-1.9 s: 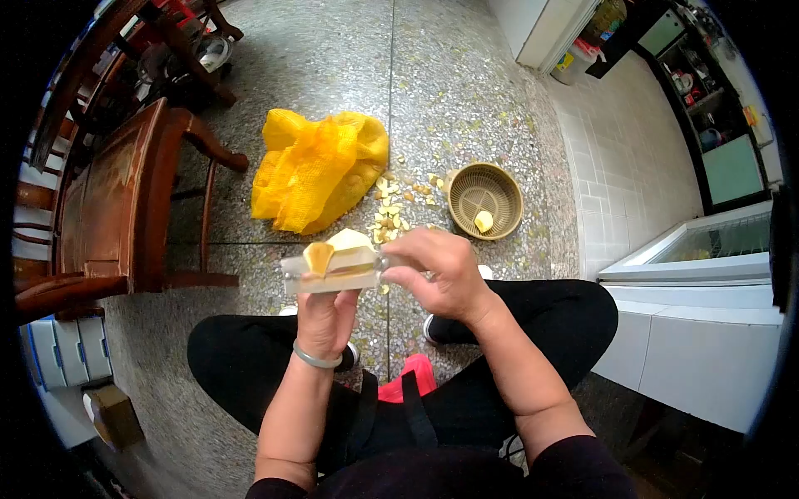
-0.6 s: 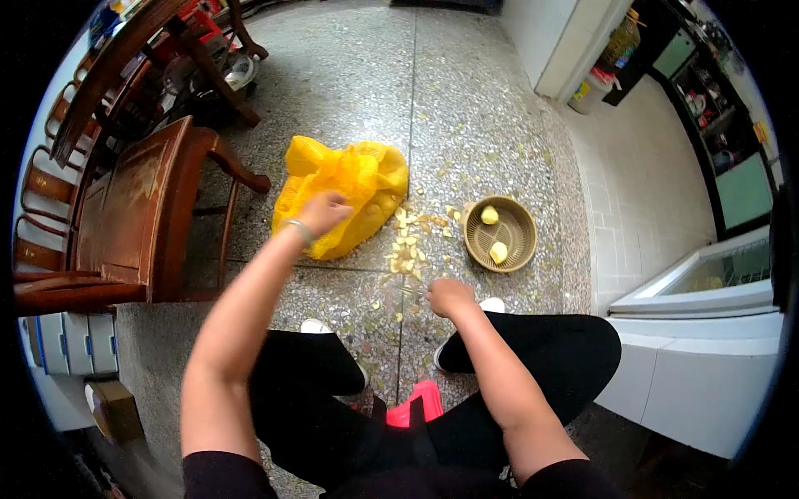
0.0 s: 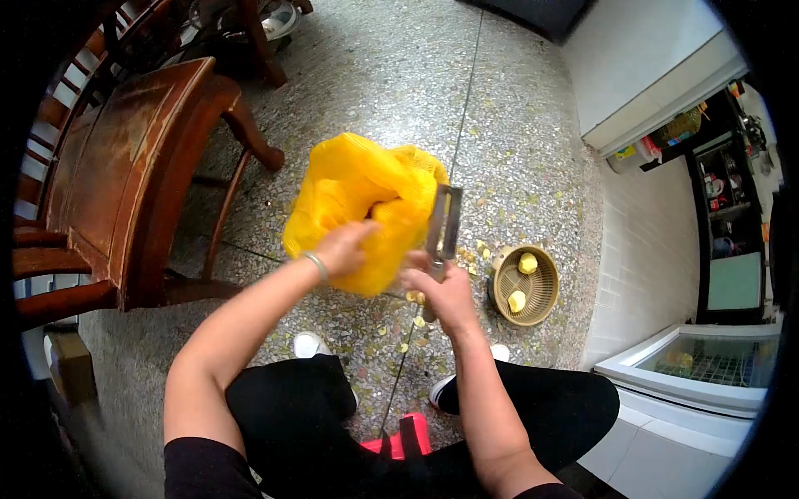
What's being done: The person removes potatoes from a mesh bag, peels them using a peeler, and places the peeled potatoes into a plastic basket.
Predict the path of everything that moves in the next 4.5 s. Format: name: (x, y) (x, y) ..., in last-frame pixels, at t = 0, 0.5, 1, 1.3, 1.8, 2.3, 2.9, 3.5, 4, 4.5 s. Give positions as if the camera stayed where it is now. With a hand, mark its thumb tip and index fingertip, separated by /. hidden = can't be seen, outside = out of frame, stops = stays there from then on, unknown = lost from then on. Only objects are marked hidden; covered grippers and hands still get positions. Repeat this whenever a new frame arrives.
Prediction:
metal peeler: (443, 232) (448, 197) (475, 181) (421, 150) (487, 116) (462, 125) (440, 135) (525, 172) (616, 347) (467, 405)
yellow mesh bag: (362, 212) (381, 212) (378, 200) (370, 206) (385, 193) (351, 202) (351, 210) (375, 230) (386, 242) (386, 242)
large oblong potato: hidden hidden hidden hidden hidden hidden hidden (401, 213) (527, 449) (448, 426)
left hand: (362, 256)/(374, 226) (350, 211)/(328, 172) (332, 155)/(327, 165) (339, 173)/(329, 181) (333, 168)/(330, 157) (360, 194)/(363, 192) (362, 187)/(362, 179) (391, 211)/(402, 188) (514, 484)/(523, 401) (459, 438)/(453, 403)
right hand: (411, 271)/(413, 259) (426, 233)/(433, 226) (439, 220)/(454, 189) (427, 178)/(435, 148) (461, 151)/(464, 141) (450, 161)/(450, 154) (432, 173)/(432, 169) (488, 207)/(497, 175) (583, 383)/(581, 370) (495, 423)/(506, 402)

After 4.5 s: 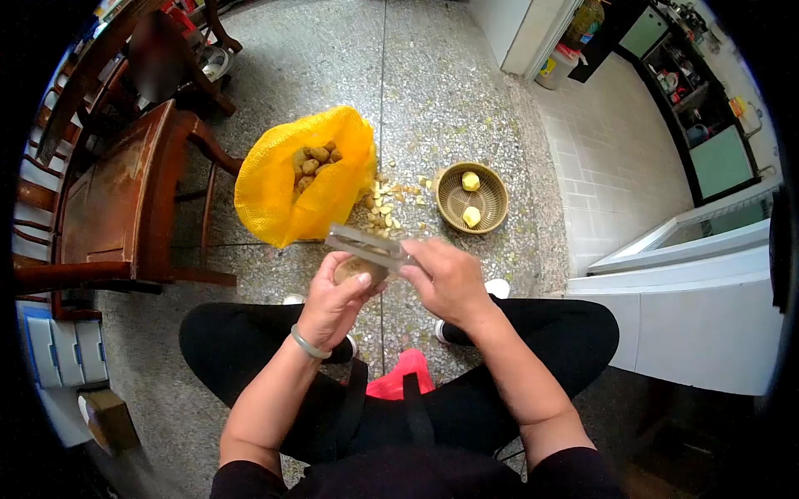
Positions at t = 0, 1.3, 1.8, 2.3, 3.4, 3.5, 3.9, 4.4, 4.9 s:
metal peeler: (372, 249) (391, 233) (385, 242) (381, 236) (399, 218) (389, 225) (401, 221) (394, 225) (387, 236)
large oblong potato: (358, 271) (379, 265) (382, 266) (370, 257) (367, 255) (366, 251) (371, 264) stops
left hand: (366, 276)/(363, 254) (352, 247)/(379, 234) (349, 249)/(379, 238) (346, 241)/(367, 224) (345, 242)/(377, 234) (341, 241)/(369, 230) (348, 251)/(377, 236) (352, 252)/(377, 233) (350, 252)/(369, 234)
right hand: (411, 269)/(412, 244) (427, 251)/(428, 235) (418, 255)/(420, 237) (415, 255)/(418, 238) (428, 240)/(431, 227) (420, 246)/(422, 230) (427, 241)/(430, 229) (427, 244)/(428, 229) (420, 247)/(421, 231)

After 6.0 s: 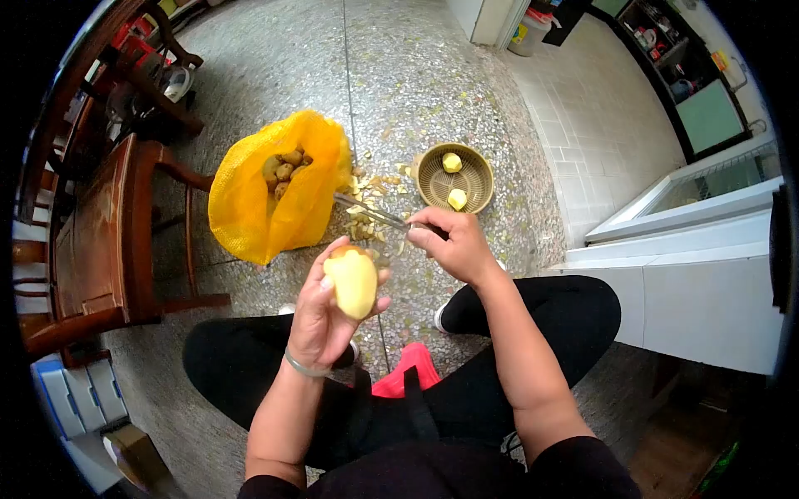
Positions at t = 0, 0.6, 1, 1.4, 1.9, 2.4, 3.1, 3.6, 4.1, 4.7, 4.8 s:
metal peeler: (378, 215) (378, 229) (380, 225) (368, 241) (381, 233) (380, 230) (385, 230) (351, 260) (332, 278) (324, 297) (322, 302)
large oblong potato: (352, 282) (347, 278) (352, 272) (353, 272) (352, 280) (355, 279) (356, 280) (349, 275) (333, 271) (324, 273) (327, 275)
left hand: (330, 276)/(347, 242) (342, 279)/(343, 244) (357, 281)/(347, 255) (363, 283)/(344, 251) (368, 302)/(343, 257) (371, 302)/(344, 254) (347, 297)/(339, 249) (331, 282)/(336, 240) (309, 276)/(342, 244) (295, 260)/(338, 244) (302, 259)/(346, 246)
right hand: (410, 235)/(413, 227) (414, 243)/(416, 227) (415, 240)/(416, 225) (404, 252)/(407, 234) (413, 247)/(413, 230) (415, 242)/(419, 227) (423, 243)/(422, 226) (399, 270)/(395, 248) (387, 274)/(385, 252) (375, 290)/(369, 266) (371, 294)/(366, 271)

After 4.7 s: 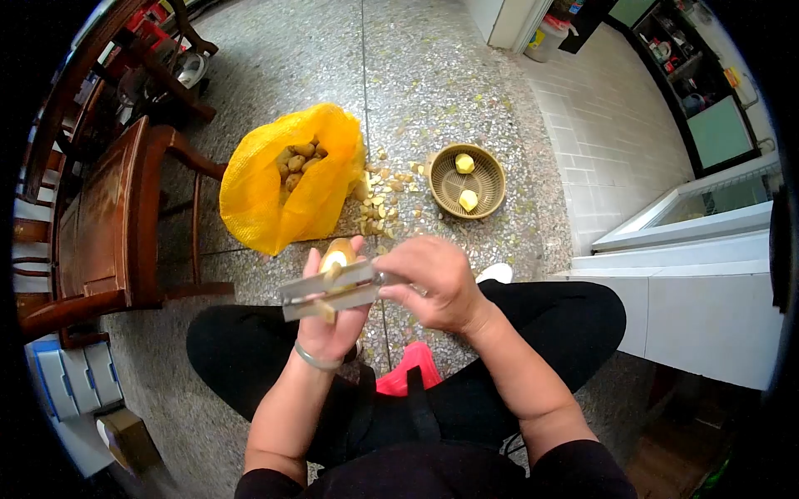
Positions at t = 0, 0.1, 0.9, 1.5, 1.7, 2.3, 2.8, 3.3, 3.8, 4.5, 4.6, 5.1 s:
metal peeler: (337, 289) (335, 295) (376, 247) (343, 285) (378, 240) (392, 256) (362, 255) (377, 231) (332, 303) (344, 276) (329, 302) (332, 293)
large oblong potato: (337, 266) (340, 268) (349, 280) (348, 263) (355, 277) (362, 271) (355, 272) (351, 278) (343, 263) stops
left hand: (309, 252)/(353, 237) (315, 250)/(361, 240) (328, 256)/(365, 253) (324, 261)/(347, 238) (336, 261)/(349, 242) (341, 258)/(358, 239) (322, 255)/(355, 238) (328, 260)/(355, 249) (312, 253)/(338, 234) (322, 255)/(340, 237) stops
right hand: (389, 285)/(385, 261) (385, 289)/(382, 265) (420, 253)/(417, 233) (395, 283)/(392, 259) (420, 247)/(420, 226) (421, 262)/(413, 257) (405, 269)/(405, 248) (415, 245)/(415, 228) (382, 297)/(377, 272) (392, 280)/(389, 257) (381, 294)/(376, 272) (385, 285)/(382, 264)

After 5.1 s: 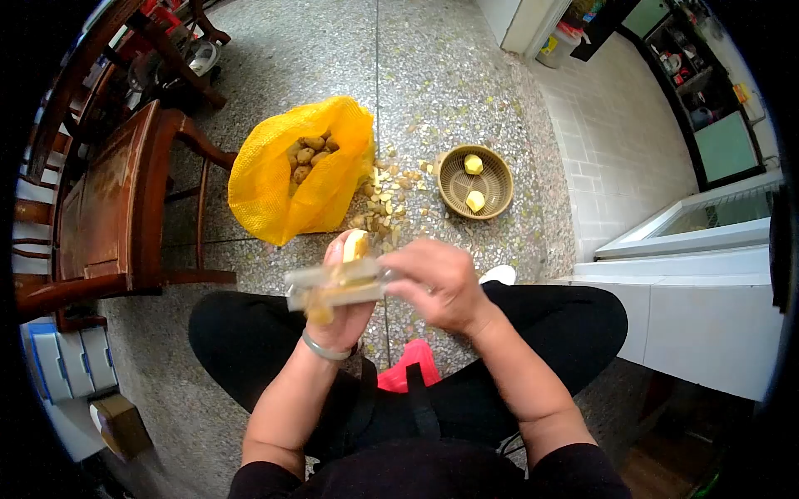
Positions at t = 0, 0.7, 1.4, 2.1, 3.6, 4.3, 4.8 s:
metal peeler: (343, 283) (389, 217) (412, 201) (411, 199) (395, 207) (360, 259) (413, 189)
left hand: (332, 243)/(354, 232) (325, 240)/(366, 229) (342, 247)/(370, 240) (343, 243)/(373, 241) (395, 273)/(380, 234) (378, 262)/(368, 240) (357, 252)/(372, 228)
right hand: (397, 278)/(395, 256) (424, 240)/(424, 223) (439, 225)/(443, 211) (440, 222)/(443, 210) (430, 237)/(431, 218) (418, 260)/(416, 238) (446, 229)/(438, 218)

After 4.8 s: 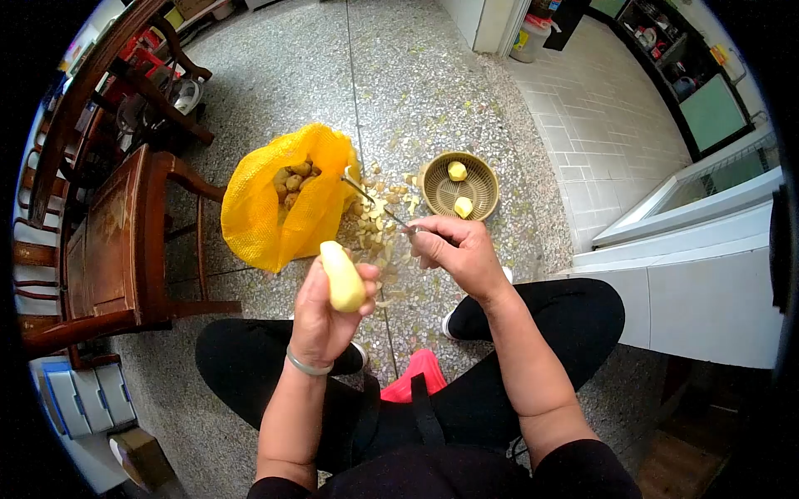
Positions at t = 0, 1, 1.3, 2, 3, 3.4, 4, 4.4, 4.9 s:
metal peeler: (380, 206) (406, 281) (405, 249) (342, 108) (262, 150) (320, 52) (343, 57) (329, 69) (342, 69)
yellow mesh bag: (288, 196) (288, 196) (288, 196) (278, 188) (277, 190) (275, 159) (297, 171) (285, 175) (300, 177)
large oblong potato: (342, 277) (437, 211) (437, 177) (437, 177) (437, 177) hidden hidden hidden hidden
left hand: (330, 271)/(345, 248) (427, 208)/(440, 215) (366, 205)/(366, 211) (261, 188)/(265, 166) (265, 183)/(265, 180) (264, 205)/(245, 180) (291, 186)/(290, 188) (278, 193)/(276, 190) (300, 192)/(299, 182)
right hand: (415, 240)/(408, 230) (425, 292)/(417, 283) (412, 279)/(422, 268) (323, 143)/(328, 140) (280, 180)/(278, 148) (311, 87)/(314, 86) (322, 107)/(326, 103) (307, 113)/(312, 109) (315, 111)/(322, 107)

